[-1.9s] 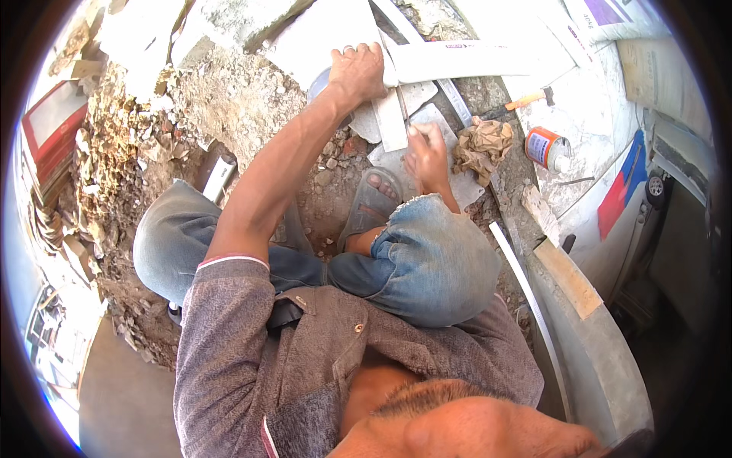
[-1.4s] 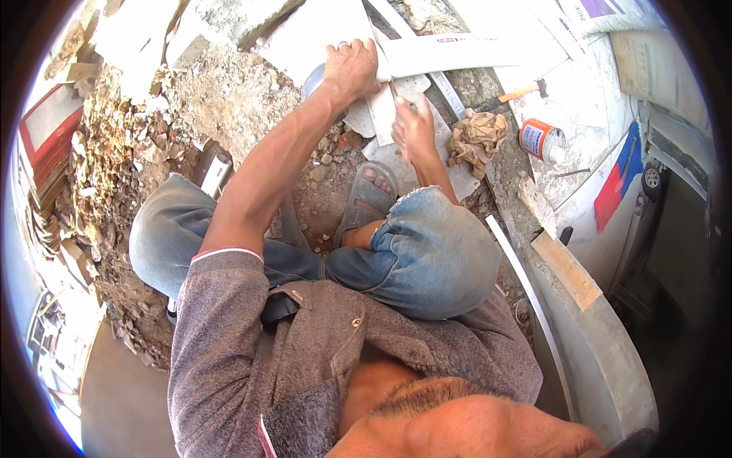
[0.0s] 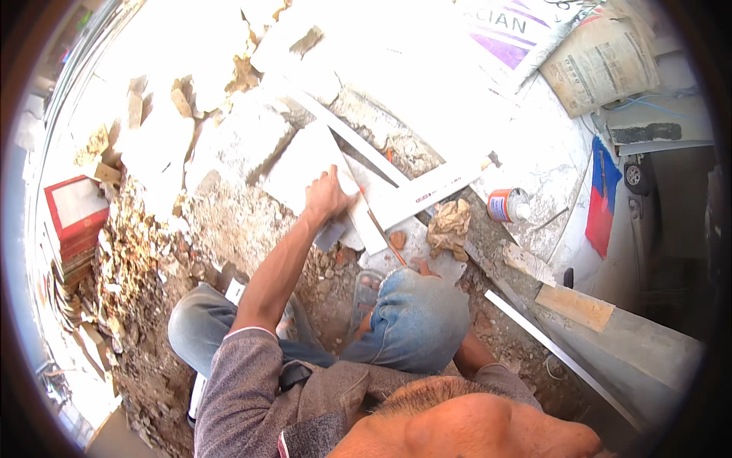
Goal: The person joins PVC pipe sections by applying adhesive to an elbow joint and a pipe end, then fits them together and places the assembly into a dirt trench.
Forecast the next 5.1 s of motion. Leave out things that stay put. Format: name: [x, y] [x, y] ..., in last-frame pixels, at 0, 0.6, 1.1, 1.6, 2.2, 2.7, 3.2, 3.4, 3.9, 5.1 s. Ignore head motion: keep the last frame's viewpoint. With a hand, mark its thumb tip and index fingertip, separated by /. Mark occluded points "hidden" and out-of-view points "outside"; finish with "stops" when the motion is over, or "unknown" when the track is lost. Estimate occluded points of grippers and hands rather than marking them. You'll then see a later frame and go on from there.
gray PVC elbow with white pipe stub: [329, 232] [345, 204] [243, 177] [235, 291] [218, 323] [228, 306] [231, 290] [235, 287] [240, 284] [233, 289]
left hand: [358, 195]/[332, 167] [343, 151]/[327, 142] [197, 163]/[228, 161] [249, 238]/[283, 235] [219, 324]/[223, 313] [234, 299]/[236, 319] [239, 287]/[244, 309] [244, 287]/[250, 304] [247, 288]/[256, 292] [240, 300]/[247, 291]
right hand: [408, 277]/[415, 266] [333, 168]/[339, 136] [258, 96]/[271, 120] [246, 306]/[240, 297] [256, 246]/[239, 251] [314, 194]/[313, 188] [339, 198]/[340, 192] [350, 201]/[351, 193] [354, 210]/[356, 203] [304, 201]/[307, 194]

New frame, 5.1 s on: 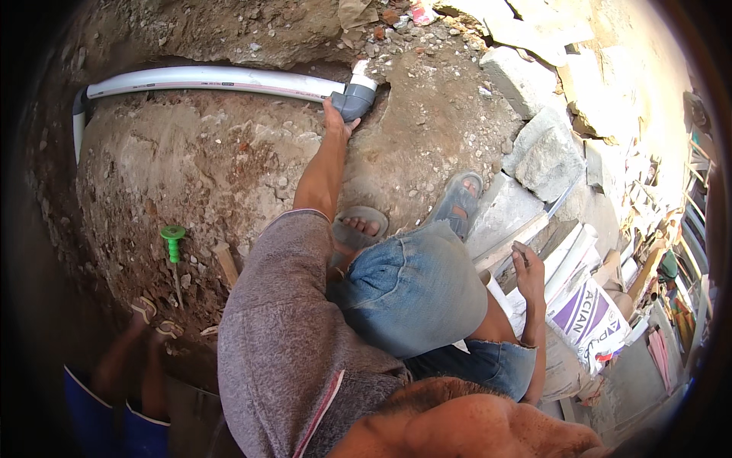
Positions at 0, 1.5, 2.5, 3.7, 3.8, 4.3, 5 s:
long white PVC pipe: [210, 78] [209, 79] [175, 131] [91, 280] [98, 301] [60, 311] [95, 148]
left hand: [328, 98]/[338, 99] [331, 105]/[332, 102] [285, 206]/[300, 191] [134, 371]/[123, 356] [150, 395]/[138, 379] [114, 384]/[97, 367] [135, 195]/[131, 189]
right hand: [517, 253]/[517, 244] [507, 266]/[507, 258] [510, 261]/[508, 253] [521, 149]/[518, 134] [515, 132]/[512, 120] [514, 133]/[512, 121] [525, 204]/[526, 195]

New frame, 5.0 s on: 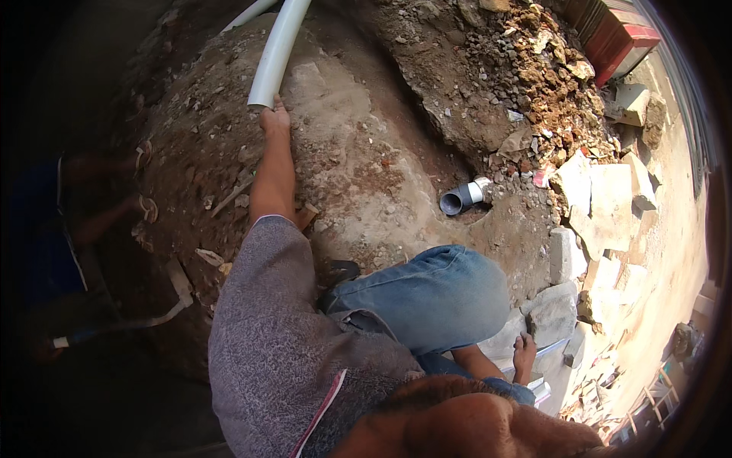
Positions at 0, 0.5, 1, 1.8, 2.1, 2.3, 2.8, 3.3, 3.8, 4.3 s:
long white PVC pipe: [280, 40] [329, 5] stops
left hand: [263, 104]/[263, 98] [402, 160]/[406, 160] [457, 206]/[447, 205] [451, 180]/[446, 176] [458, 177]/[451, 170] [461, 178]/[452, 171] [456, 172]/[451, 175] [462, 181]/[444, 175] [460, 182]/[432, 178] [457, 182]/[431, 177]
right hand: [521, 336]/[524, 331] [507, 347]/[509, 342] [475, 366]/[475, 362] [468, 369]/[466, 365] stops

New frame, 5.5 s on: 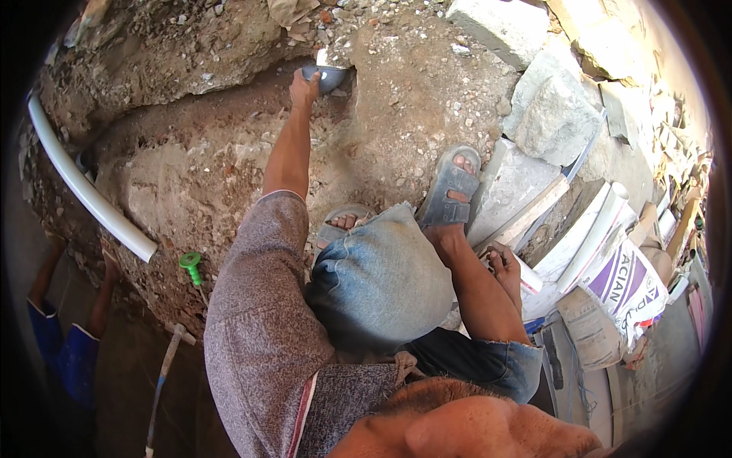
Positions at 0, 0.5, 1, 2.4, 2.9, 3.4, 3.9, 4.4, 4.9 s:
adhesive can with orange label: hidden hidden hidden [515, 324] [515, 324] [502, 300] [502, 300] [500, 299] [506, 304]
white cap with applicator brush: hidden hidden hidden [515, 337] [515, 337] [504, 314] [503, 314] [502, 313] [508, 318]
left hand: [320, 73]/[300, 69] [325, 73]/[303, 73] [324, 77]/[295, 69] [301, 109]/[298, 106] [273, 147]/[267, 141] [268, 148]/[262, 145] [288, 137]/[279, 129] [294, 136]/[283, 128] [281, 70]/[273, 61]
right hand: [494, 250]/[492, 243] [495, 250]/[493, 242] [492, 250]/[492, 241] [446, 262]/[449, 258] [476, 256]/[478, 248] [499, 308]/[507, 308] [499, 308]/[505, 308] [498, 309]/[504, 308] [507, 314]/[512, 314]

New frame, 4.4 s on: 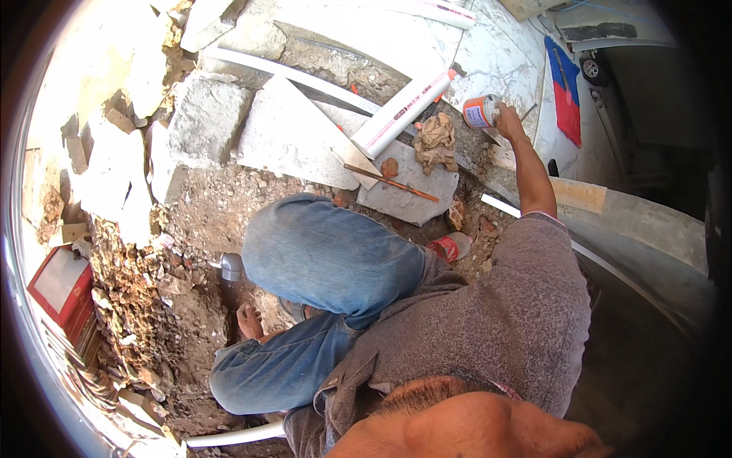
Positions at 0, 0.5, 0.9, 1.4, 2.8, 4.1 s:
adhesive can with orange label: [480, 112] [484, 106] [388, 54] [254, 151] [268, 146] [271, 149]
white cap with applicator brush: [498, 112] [503, 106] [413, 51] [252, 166] stops
left hand: [247, 304]/[248, 305] [199, 307]/[199, 306] [174, 230]/[163, 217] [291, 160]/[239, 146] [291, 150]/[250, 132] [232, 300]/[229, 302]
right hand: [496, 115]/[497, 105] [500, 104]/[504, 96] [413, 51]/[415, 35] [268, 160]/[267, 138] [283, 151]/[271, 133] [286, 138]/[264, 129]

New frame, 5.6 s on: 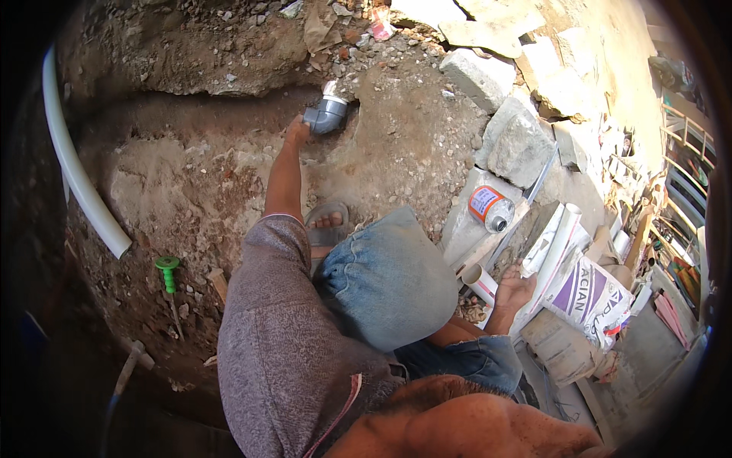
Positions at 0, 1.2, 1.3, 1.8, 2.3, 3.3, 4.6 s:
gray PVC elbow with white pipe stub: [327, 114] [366, 155] [370, 162] [362, 153] [351, 131] [363, 134] [360, 131]
white cap with applicator brush: [530, 264] [422, 132] [421, 128] [407, 163] [402, 174] [405, 178] [433, 173]
left hand: [309, 119]/[308, 115] [334, 178]/[325, 162] [333, 183]/[328, 168] [339, 176]/[328, 162] [328, 140]/[313, 136] [322, 129]/[322, 139] [305, 130]/[328, 132]
right hand: [536, 273]/[531, 259] [430, 139]/[431, 112] [430, 135]/[432, 109] [413, 177]/[407, 151] [419, 196]/[406, 182] [423, 199]/[409, 196] [445, 192]/[437, 188]

